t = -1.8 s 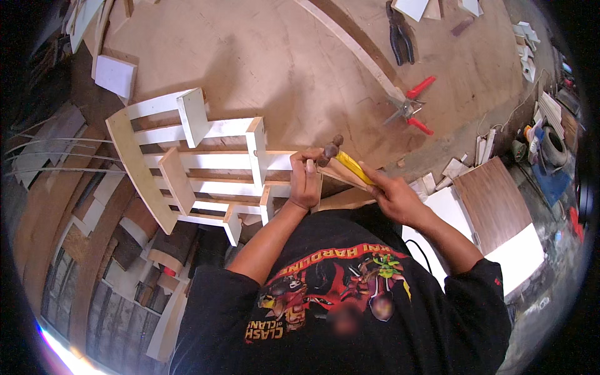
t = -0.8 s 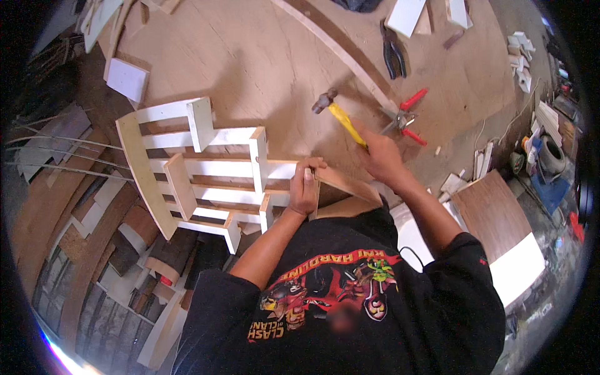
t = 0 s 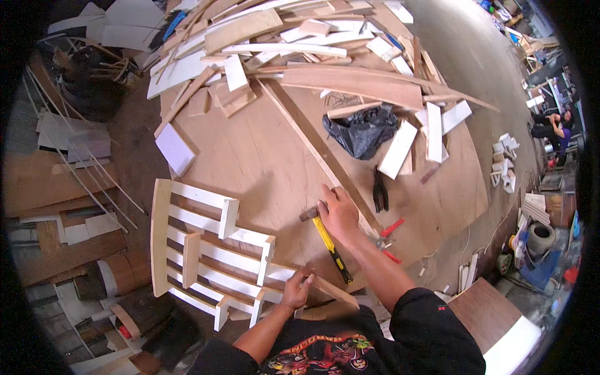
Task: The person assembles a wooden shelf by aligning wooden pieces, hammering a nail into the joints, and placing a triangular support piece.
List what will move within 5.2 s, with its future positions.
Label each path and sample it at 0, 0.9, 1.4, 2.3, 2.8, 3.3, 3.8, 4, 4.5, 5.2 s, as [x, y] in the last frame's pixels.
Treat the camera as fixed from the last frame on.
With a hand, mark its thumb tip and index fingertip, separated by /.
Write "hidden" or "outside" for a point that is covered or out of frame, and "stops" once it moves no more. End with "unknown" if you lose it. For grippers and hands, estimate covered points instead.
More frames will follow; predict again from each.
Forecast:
clear plastic bag of nails: hidden [297, 63] [290, 70] [287, 74] [272, 118] [289, 176] stops
left hand: [311, 276]/[312, 272] [312, 287]/[314, 279] [308, 287]/[312, 281] [310, 290]/[312, 281] [312, 287]/[312, 280] [317, 280]/[314, 277] [317, 278]/[316, 272] [318, 276]/[316, 270] [317, 275]/[317, 271] [313, 271]/[316, 269]
right hand: [320, 203]/[324, 186] [305, 78]/[311, 63] [296, 76]/[297, 72] [293, 71]/[294, 67] [280, 119]/[282, 117] [297, 185]/[297, 182] [293, 176]/[295, 175] [297, 172]/[298, 171] [290, 173]/[293, 169] [302, 171]/[303, 173]

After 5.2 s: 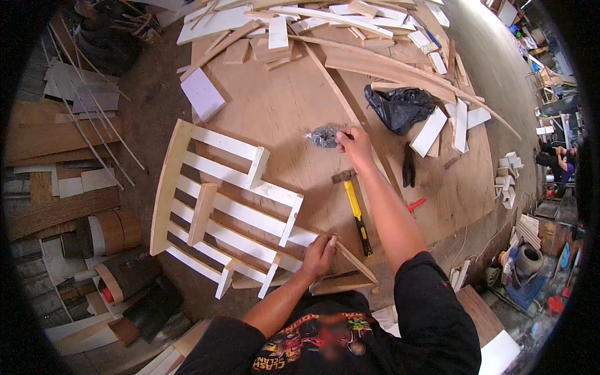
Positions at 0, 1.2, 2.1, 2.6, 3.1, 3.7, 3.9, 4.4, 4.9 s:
yellow-handled hammer: [355, 207] [355, 207] [355, 207] [355, 207] [369, 214] [368, 245] stops
white slatted wooden shelf: [240, 214] [258, 216] stops
small metal nail: [343, 134] [332, 242] stops
left hand: [335, 239]/[336, 238] [323, 246]/[328, 244] [330, 246]/[330, 245] [331, 246]/[328, 246] stops
right hand: [338, 135]/[338, 137] [335, 244]/[334, 241] [333, 244]/[336, 242] [351, 229]/[359, 224] [374, 236]/[377, 221] [376, 269]/[375, 259] [374, 268]/[372, 258] [377, 270]/[372, 252] [377, 269]/[371, 250]

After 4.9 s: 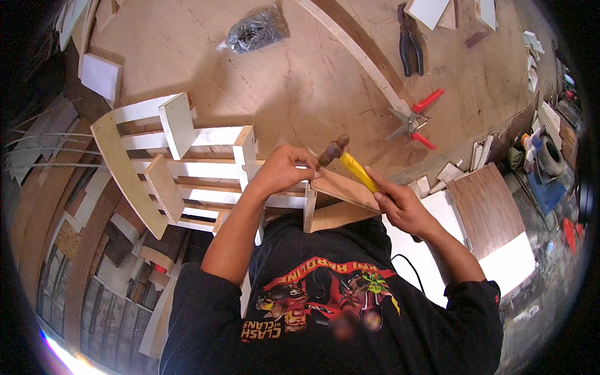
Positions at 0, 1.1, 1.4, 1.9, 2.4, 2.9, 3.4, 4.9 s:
yellow-handled hammer: [358, 172] [360, 170] [359, 173] [360, 172] [361, 172] [372, 163] [357, 176] [367, 169]

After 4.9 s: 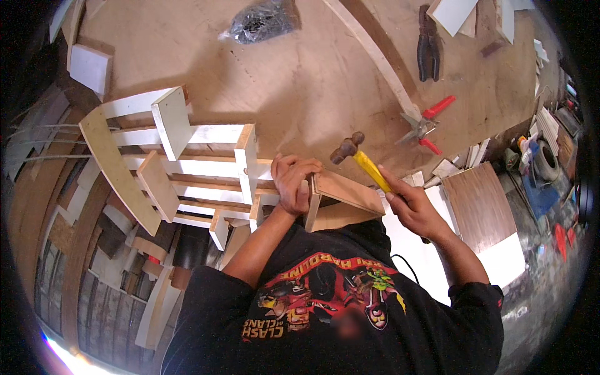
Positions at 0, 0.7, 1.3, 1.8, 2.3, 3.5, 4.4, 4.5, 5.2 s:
yellow-handled hammer: [371, 171] [355, 184] [359, 174] [376, 162] [354, 130] [338, 121] stops
white slatted wooden shelf: [212, 168] [213, 168] [211, 169] [212, 169] [212, 169] [190, 169] [191, 167] [190, 166] [208, 168]
small metal nail: hidden hidden hidden hidden hidden hidden [301, 79] [306, 93] [323, 161]
left hand: [310, 182]/[314, 167] [308, 183]/[300, 171] [308, 184]/[300, 172] [306, 180]/[303, 168] [304, 179]/[302, 166] [317, 177]/[318, 161] [315, 176]/[317, 163] [313, 177]/[315, 164] [305, 173]/[307, 165]
right hand: [389, 195]/[382, 167] [380, 203]/[370, 177] [380, 199]/[368, 172] [390, 188]/[382, 160] [373, 161]/[359, 138] [266, 35]/[263, 26] [301, 52]/[300, 55] [305, 71]/[305, 74] [327, 160]/[326, 154]

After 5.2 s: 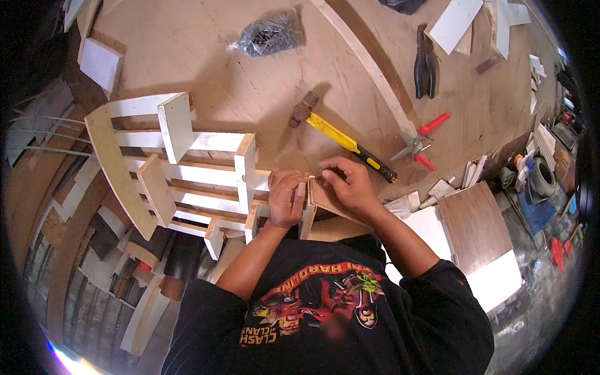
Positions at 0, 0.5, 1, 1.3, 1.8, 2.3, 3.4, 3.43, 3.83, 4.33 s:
left hand: [303, 186]/[305, 178] [304, 186]/[308, 179] [304, 185]/[308, 180] [303, 185]/[308, 182] [303, 183]/[308, 180] [304, 183]/[308, 179] [315, 175]/[311, 172] stops
right hand: [325, 174]/[324, 168] [320, 179]/[322, 175] [320, 178]/[320, 174] [320, 179]/[320, 175] [318, 179]/[320, 177] [320, 181]/[318, 176] [321, 171]/[320, 167] [321, 172]/[320, 168] [340, 146]/[345, 136] [338, 146]/[342, 127]

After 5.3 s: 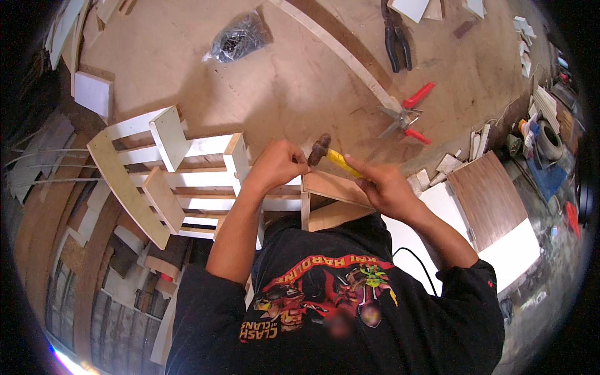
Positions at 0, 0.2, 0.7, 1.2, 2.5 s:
left hand: [305, 169]/[303, 166] [306, 170]/[304, 167] [306, 170]/[302, 166] [304, 170]/[300, 167] [311, 188]/[305, 184]

